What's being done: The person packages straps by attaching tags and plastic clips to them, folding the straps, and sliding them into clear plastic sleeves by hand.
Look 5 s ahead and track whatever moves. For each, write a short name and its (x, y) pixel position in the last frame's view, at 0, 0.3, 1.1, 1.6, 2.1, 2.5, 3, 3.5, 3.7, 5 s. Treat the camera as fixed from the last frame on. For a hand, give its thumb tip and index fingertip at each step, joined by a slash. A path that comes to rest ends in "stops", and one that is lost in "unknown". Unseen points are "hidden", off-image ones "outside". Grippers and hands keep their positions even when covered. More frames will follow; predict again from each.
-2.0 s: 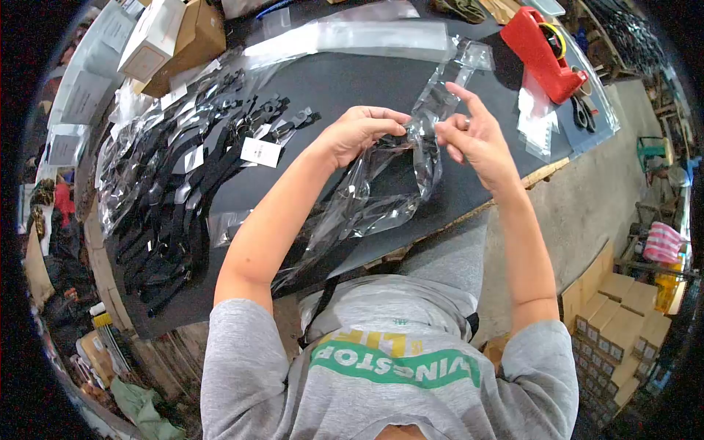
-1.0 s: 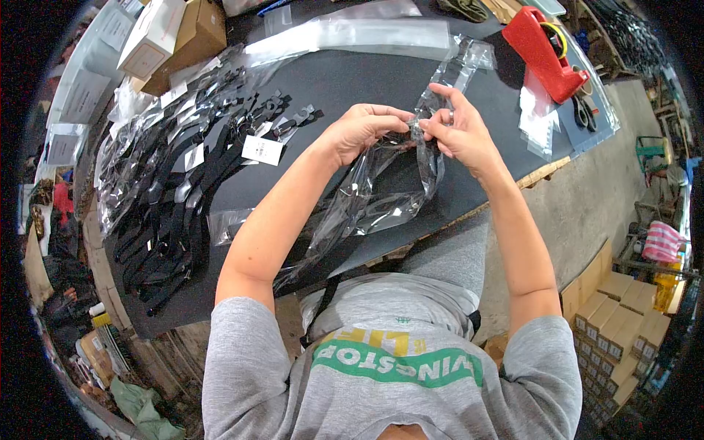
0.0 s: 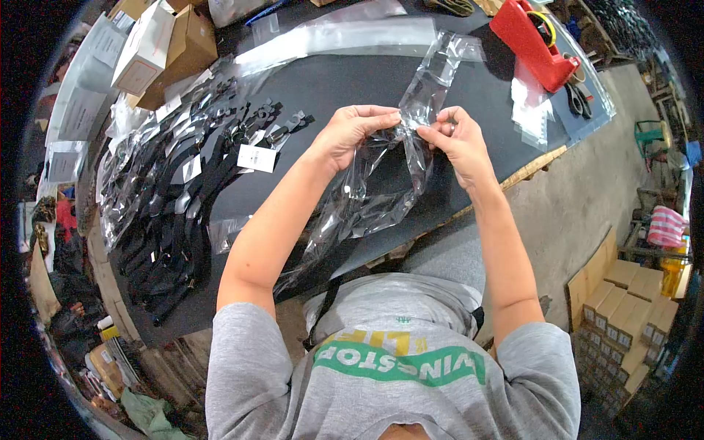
black suspenders in clear plastic sleeves: (398, 154) (396, 155) (394, 156) (409, 154) (440, 105) (379, 9) outside (163, 110) (156, 130) (150, 130)
left hand: (395, 118)/(398, 117) (394, 118)/(397, 116) (398, 129)/(401, 117) (412, 133)/(409, 121) (415, 158)/(416, 146) (364, 178)/(111, 145) (178, 118)/(150, 36) unknown
right hand: (419, 131)/(435, 124) (432, 132)/(439, 123) (422, 137)/(439, 118) (455, 97)/(455, 97) outside unknown

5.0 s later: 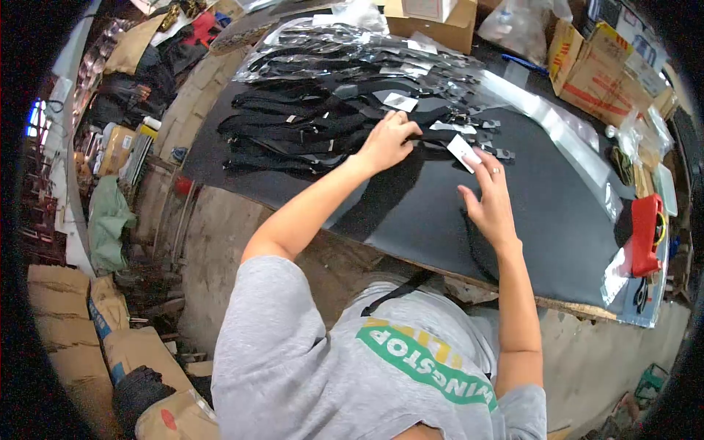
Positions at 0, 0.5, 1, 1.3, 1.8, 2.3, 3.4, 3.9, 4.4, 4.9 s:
black suspenders with clips and tag: (330, 101) (330, 101) (340, 93) (332, 95) (412, 158) (466, 201) (476, 202) (488, 200) (475, 187) (467, 182)
left hand: (408, 140)/(415, 131) (404, 121)/(406, 106) (393, 89)/(386, 76) (385, 70)/(376, 59) (535, 175)/(525, 161) (543, 223)/(546, 214) (548, 214)/(550, 211) (565, 227)/(569, 219) (562, 226)/(562, 230) (559, 215)/(561, 216)
right hand: (466, 189)/(468, 159) (453, 158)/(453, 141) (501, 205)/(505, 194) (517, 217)/(522, 204) (518, 202)/(548, 160) (582, 260)/(603, 239) (537, 249)/(549, 245) (614, 225)/(616, 223) (617, 203)/(616, 199) (571, 220)/(585, 213)

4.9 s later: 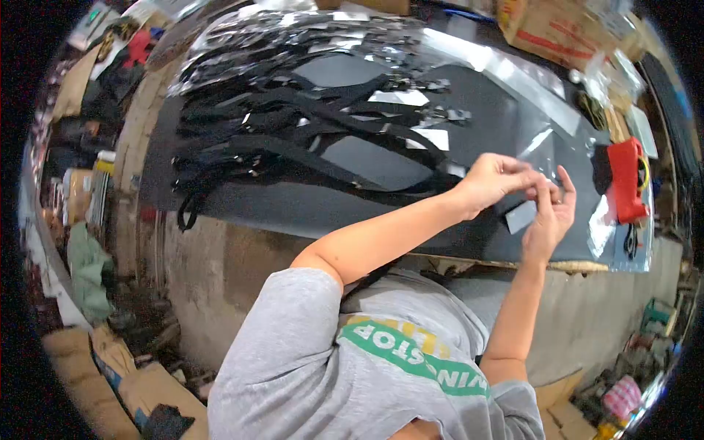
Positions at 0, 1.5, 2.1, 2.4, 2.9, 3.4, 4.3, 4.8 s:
black suspenders with clips and tag: (401, 165) (401, 165) (401, 165) (401, 165) (401, 165) (311, 137) (305, 163) (479, 184)
long clear plastic sleeve: (517, 93) (541, 111) (525, 108) (523, 103) (483, 61) (481, 63) (523, 81) (531, 87)
left hand: (530, 176)/(533, 176) (567, 161)/(571, 171) (556, 157)/(555, 168) (556, 157)/(551, 173) (512, 85)/(513, 93) (467, 62)/(477, 75) (436, 17)/(447, 31) (534, 76)/(540, 88)
right hand: (545, 179)/(560, 169) (600, 168)/(589, 162) (575, 166)/(566, 167) (564, 161)/(555, 174) (466, 142)/(464, 137) (244, 98)/(255, 92) (255, 110)/(259, 109) (558, 160)/(551, 166)

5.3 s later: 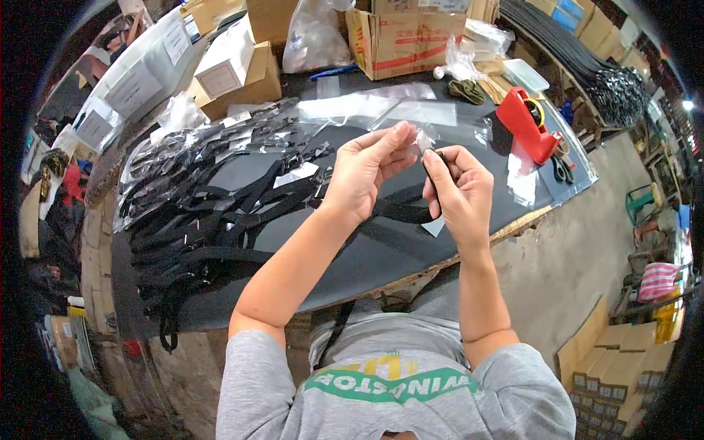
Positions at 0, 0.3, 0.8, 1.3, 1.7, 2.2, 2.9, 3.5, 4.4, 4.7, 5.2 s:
black suspenders with clips and tag: (396, 211) (396, 213) (392, 214) (373, 202) (374, 206) (386, 202) (387, 175) (381, 203) (383, 195) (399, 201) (425, 214)
long clear plastic sleeve: (396, 114) (391, 120) (384, 132) (311, 102) (288, 101) (262, 116) (238, 89) (269, 143) (291, 158) (315, 158) (330, 165)
left hand: (399, 129)/(408, 129) (397, 149)/(405, 146) (392, 155)/(397, 152) (338, 123)/(341, 122) (340, 128)/(343, 130) (300, 118)/(300, 123) (265, 88)/(265, 87) (283, 158)/(283, 158) (328, 164)/(332, 170) (370, 174)/(373, 173) (420, 227)/(415, 221)
right hand: (431, 154)/(427, 164) (425, 158)/(418, 164) (413, 178)/(420, 158) (383, 178)/(391, 154) (369, 150)/(375, 136) (370, 137)/(370, 143) (369, 139)/(368, 143) (335, 177)/(343, 181) (371, 188)/(378, 162) (389, 193)/(399, 169) (369, 180)/(372, 199)

